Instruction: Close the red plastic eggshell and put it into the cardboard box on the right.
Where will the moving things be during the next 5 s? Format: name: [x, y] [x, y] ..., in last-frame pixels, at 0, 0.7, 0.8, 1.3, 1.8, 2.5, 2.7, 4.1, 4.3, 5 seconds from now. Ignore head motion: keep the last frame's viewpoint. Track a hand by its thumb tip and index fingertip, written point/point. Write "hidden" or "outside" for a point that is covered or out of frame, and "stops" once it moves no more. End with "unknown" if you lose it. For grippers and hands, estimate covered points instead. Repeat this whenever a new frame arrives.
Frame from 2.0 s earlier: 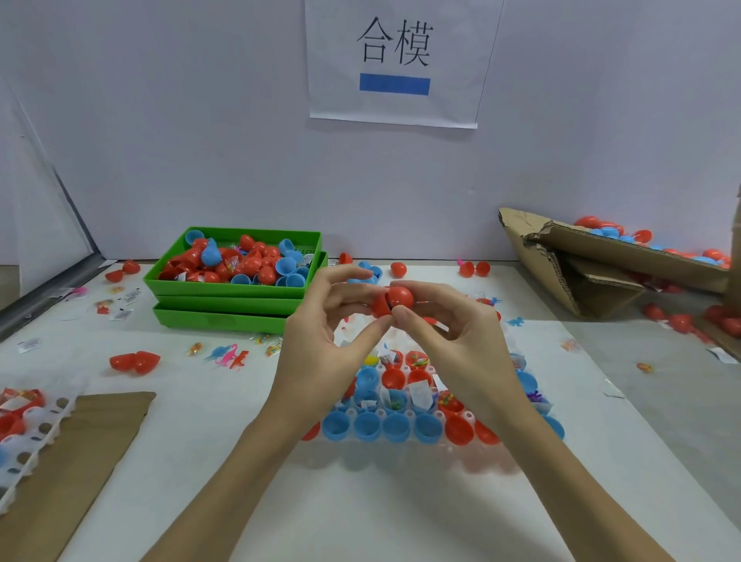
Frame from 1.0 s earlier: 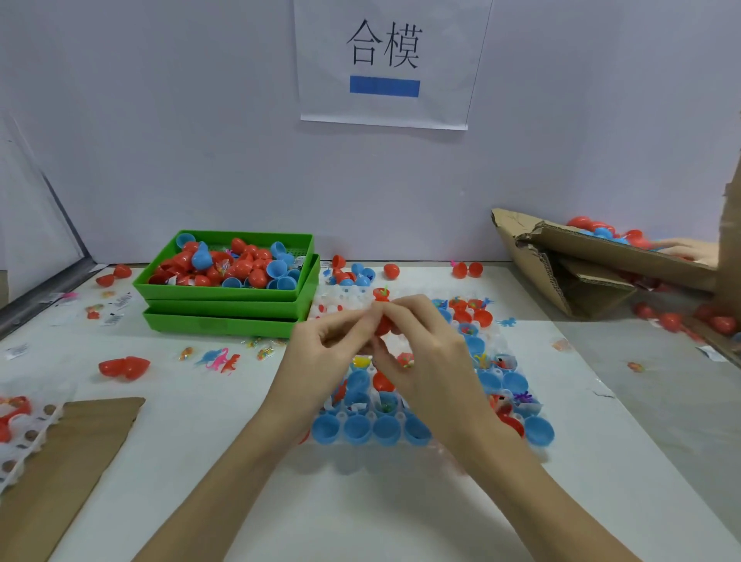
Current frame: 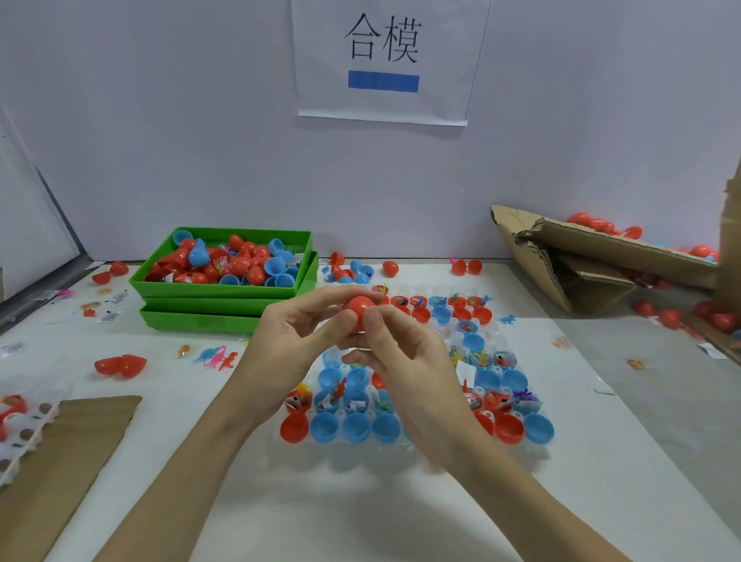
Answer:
red plastic eggshell: [360, 311] [371, 306] [372, 304] [369, 323] [372, 325] [367, 325] [370, 325] [401, 298] [481, 217] hidden
left hand: [355, 307]/[373, 291] [369, 317]/[383, 287] [367, 315]/[386, 283] [360, 306]/[372, 294] [361, 312]/[370, 319] [360, 298]/[400, 322] [359, 299]/[401, 323] [318, 283]/[347, 305] [308, 284]/[337, 315] [309, 285]/[333, 316]
right hand: [371, 302]/[346, 300] [378, 310]/[354, 294] [375, 311]/[356, 293] [356, 339]/[374, 305] [362, 339]/[373, 313] [355, 339]/[367, 300] [360, 337]/[370, 305] [388, 307]/[399, 271] [491, 206]/[461, 219] [482, 290]/[466, 296]

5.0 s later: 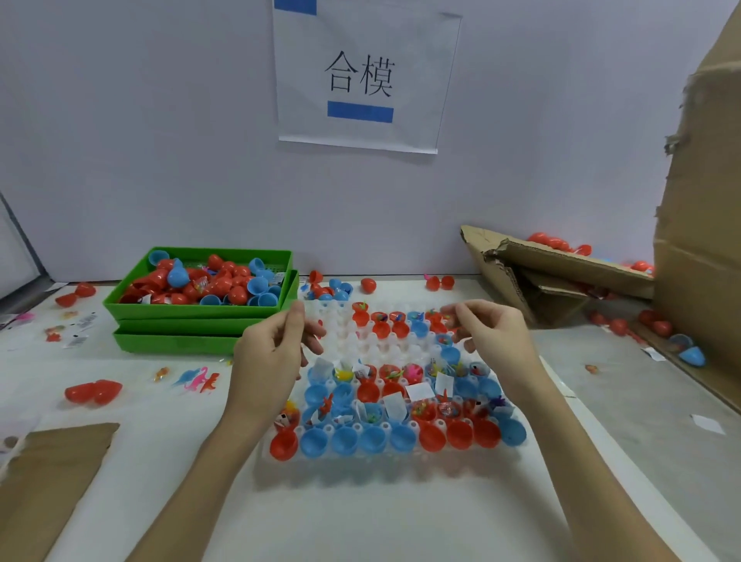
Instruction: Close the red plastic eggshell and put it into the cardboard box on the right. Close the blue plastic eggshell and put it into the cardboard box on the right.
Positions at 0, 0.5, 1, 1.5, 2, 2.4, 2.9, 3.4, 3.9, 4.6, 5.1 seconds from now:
blue plastic eggshell: [318, 384] [319, 385] [316, 370] [355, 345] [357, 333] [354, 324] [359, 335] [358, 329] [363, 330] [354, 329] [361, 337]
left hand: [297, 305]/[320, 334] [324, 373]/[318, 372] [319, 360]/[319, 362] [348, 335]/[348, 332] [348, 322]/[346, 305] [345, 329]/[342, 307] [354, 340]/[357, 320] [358, 332]/[351, 309] [362, 345]/[360, 297] [366, 343]/[360, 306] [361, 349]/[357, 309]
right hand: [457, 306]/[443, 311] [434, 316]/[423, 324] [425, 319]/[416, 326] [349, 364]/[355, 332] [360, 358]/[362, 325] [370, 339]/[361, 317] [366, 340]/[354, 311] [373, 324]/[363, 318] [371, 327]/[366, 314] [364, 327]/[339, 324] [366, 329]/[334, 332]

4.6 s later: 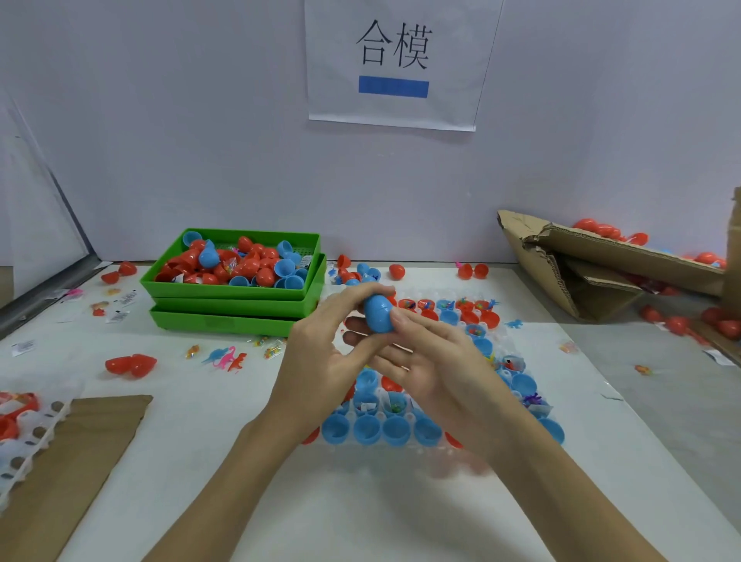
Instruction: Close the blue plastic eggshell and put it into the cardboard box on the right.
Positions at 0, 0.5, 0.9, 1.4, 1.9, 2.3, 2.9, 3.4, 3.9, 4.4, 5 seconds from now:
left hand: [392, 329]/[387, 290] [386, 335]/[384, 292] [383, 336]/[369, 295] [384, 332]/[360, 298] [383, 327]/[365, 293] [401, 329]/[392, 284] [389, 330]/[392, 281] [382, 332]/[380, 292] [377, 327]/[376, 290] [394, 321]/[389, 271] [388, 315]/[402, 286]
right hand: [390, 311]/[364, 308] [392, 314]/[359, 315] [380, 321]/[356, 316] [385, 321]/[360, 311] [387, 317]/[369, 305] [411, 295]/[366, 308] [411, 301]/[366, 308] [396, 311]/[353, 313] [402, 307]/[363, 312] [396, 304]/[371, 294] [395, 318]/[386, 277]

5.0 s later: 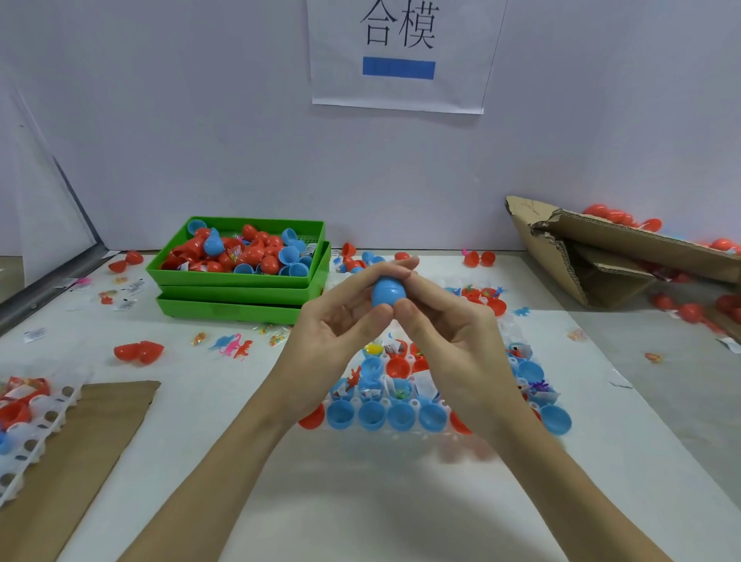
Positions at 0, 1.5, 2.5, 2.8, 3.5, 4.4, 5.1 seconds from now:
blue plastic eggshell: [388, 294] [387, 305] [474, 220] hidden hidden hidden hidden
blue plastic eggshell with yellow toy: [373, 359] [373, 359] [373, 359] [373, 359] [373, 359] [365, 347] [380, 296]
left hand: [392, 300]/[406, 271] [371, 291]/[402, 295] [330, 266]/[342, 269] [321, 265]/[347, 284] [361, 345]/[375, 359] [376, 345]/[368, 349] [372, 310]/[367, 308]
right hand: [399, 303]/[390, 261] [376, 326]/[387, 282] [477, 208]/[450, 222] [535, 164]/[497, 187] [448, 269]/[424, 287] [437, 282]/[418, 297] [396, 300]/[389, 267]

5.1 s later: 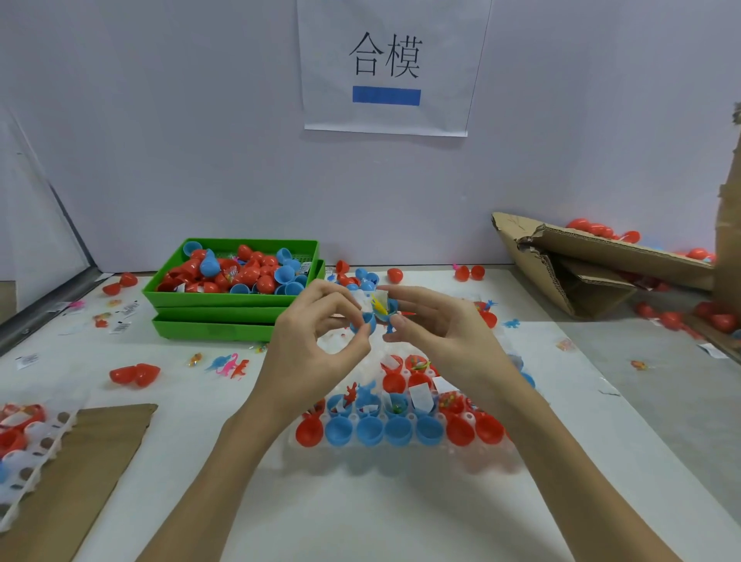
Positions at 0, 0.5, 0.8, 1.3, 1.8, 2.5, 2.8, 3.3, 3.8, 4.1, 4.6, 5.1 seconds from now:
blue plastic eggshell with yellow toy: [375, 314] [375, 319] [363, 320] [361, 315] [349, 315] [352, 319] [352, 321] [372, 330] [377, 333] [375, 332] [372, 328] [370, 326]
small white paper slip: [380, 300] hidden hidden hidden hidden hidden hidden [392, 317] [396, 319] [393, 317] [381, 323] hidden
left hand: [367, 326]/[363, 325] [376, 327]/[369, 293] [359, 320]/[357, 294] [357, 317]/[355, 289] [346, 317]/[347, 292] [348, 319]/[352, 295] [349, 321]/[352, 296] [369, 334]/[376, 311] [379, 338]/[382, 310] [376, 338]/[381, 308] [380, 333]/[375, 302] [376, 333]/[378, 308]
right hand: [391, 317]/[383, 285] [393, 323]/[382, 288] [404, 336]/[387, 300] [404, 308]/[394, 290] [404, 338]/[401, 347] [391, 330]/[395, 356] [398, 315]/[389, 325] [393, 313]/[396, 297] [392, 316]/[398, 309] [391, 315]/[394, 317] [388, 321]/[383, 325] [391, 315]/[382, 312]

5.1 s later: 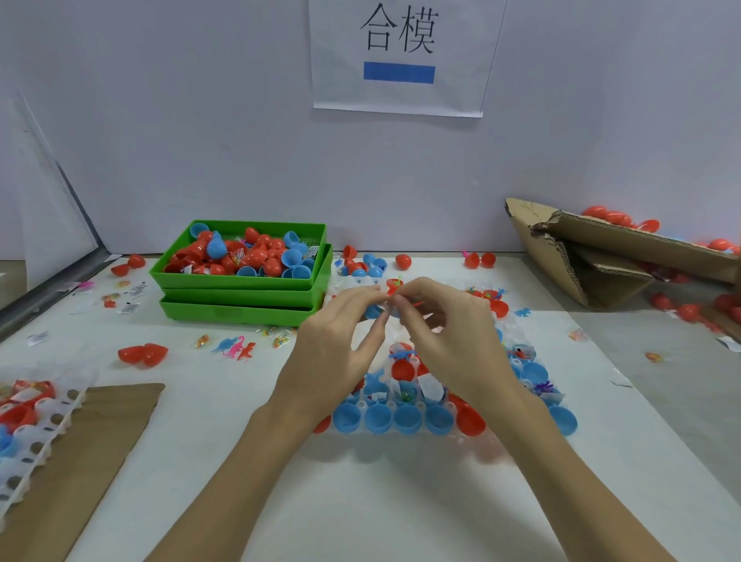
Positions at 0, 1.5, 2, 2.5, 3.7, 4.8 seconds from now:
blue plastic eggshell with yellow toy: [379, 311] [379, 304] [381, 305] [382, 308] [386, 297] [390, 295]
left hand: [384, 318]/[386, 292] [364, 299]/[355, 300] [364, 299]/[366, 299] [367, 310]/[362, 306] [375, 308]/[381, 270] [376, 306]/[384, 279]
right hand: [400, 300]/[390, 297] [389, 305]/[383, 280] [395, 305]/[390, 282] [384, 313]/[380, 288] [389, 298]/[386, 282] [390, 299]/[389, 277]

